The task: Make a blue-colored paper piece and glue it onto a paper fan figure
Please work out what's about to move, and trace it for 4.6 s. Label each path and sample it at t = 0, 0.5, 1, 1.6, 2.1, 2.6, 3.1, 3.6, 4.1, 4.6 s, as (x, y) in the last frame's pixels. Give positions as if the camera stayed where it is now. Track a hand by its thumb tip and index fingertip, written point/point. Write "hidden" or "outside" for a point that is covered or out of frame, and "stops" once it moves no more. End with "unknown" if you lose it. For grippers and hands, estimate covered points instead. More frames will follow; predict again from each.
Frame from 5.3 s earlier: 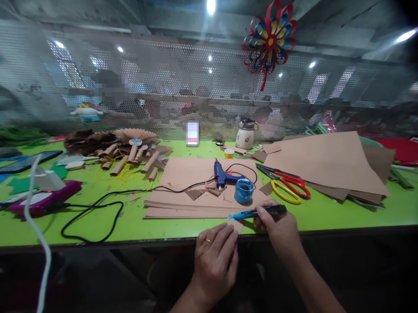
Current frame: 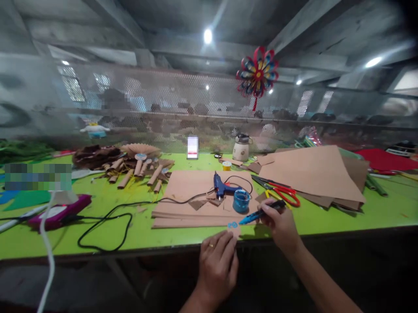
black marker pen with blue paint-covered tip: (262, 213) (257, 214) (251, 216) (254, 216) (253, 217) (252, 216) (253, 216) (253, 214) stops
right hand: (262, 205)/(264, 210) (254, 207)/(256, 213) (248, 212)/(250, 217) (251, 212)/(253, 217) (250, 212)/(251, 218) (250, 212)/(251, 217) (250, 211)/(252, 217) (250, 207)/(254, 215) stops

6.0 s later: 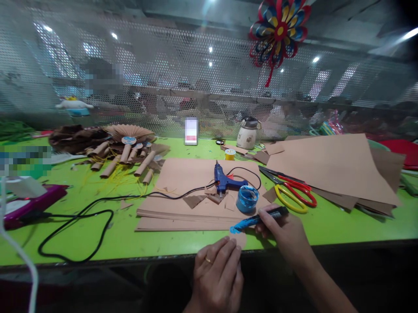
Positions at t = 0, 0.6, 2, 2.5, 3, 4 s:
right hand: (259, 210)/(261, 219) (256, 214)/(257, 220) (262, 220)/(262, 224) (258, 224)/(257, 224) (258, 225)/(257, 225) (262, 222)/(260, 224)

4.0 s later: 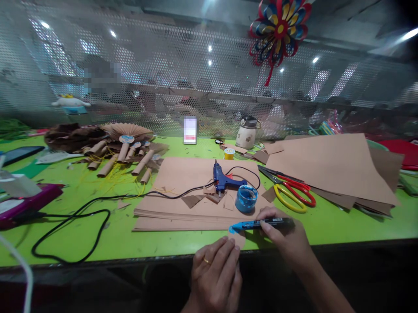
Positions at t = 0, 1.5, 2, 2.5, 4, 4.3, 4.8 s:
black marker pen with blue paint-covered tip: (263, 224) (266, 225) (265, 225) (267, 223) (269, 225) stops
right hand: (261, 222)/(259, 224) (264, 221)/(263, 226) (262, 221)/(262, 226) (266, 217)/(265, 223) (267, 222)/(266, 224) stops

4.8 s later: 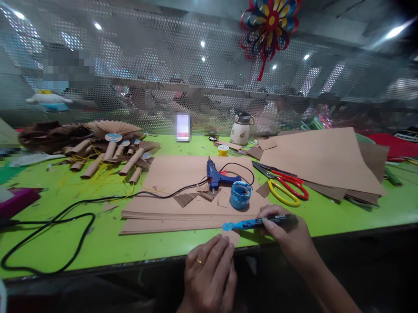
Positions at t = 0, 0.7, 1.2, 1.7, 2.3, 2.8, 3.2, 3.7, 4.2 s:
right hand: (262, 220)/(261, 222) (263, 221)/(263, 224) (263, 221)/(262, 224) (263, 222)/(263, 226) (261, 223)/(262, 227) (263, 220)/(263, 224) (269, 215)/(266, 216) (260, 224)/(260, 228) (260, 223)/(258, 223)

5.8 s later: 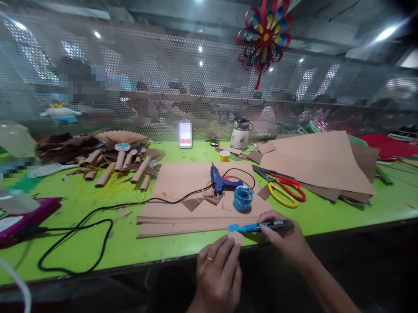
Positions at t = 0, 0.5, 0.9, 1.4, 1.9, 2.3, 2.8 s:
black marker pen with blue paint-covered tip: (265, 227) (264, 228) (267, 224) (266, 222) (283, 194) (253, 187) (262, 182)
right hand: (259, 225)/(260, 227) (259, 226)/(259, 227) (262, 222)/(262, 225) (262, 219)/(262, 222) (278, 191)/(278, 191) (244, 192)/(246, 192) (256, 180)/(257, 183)

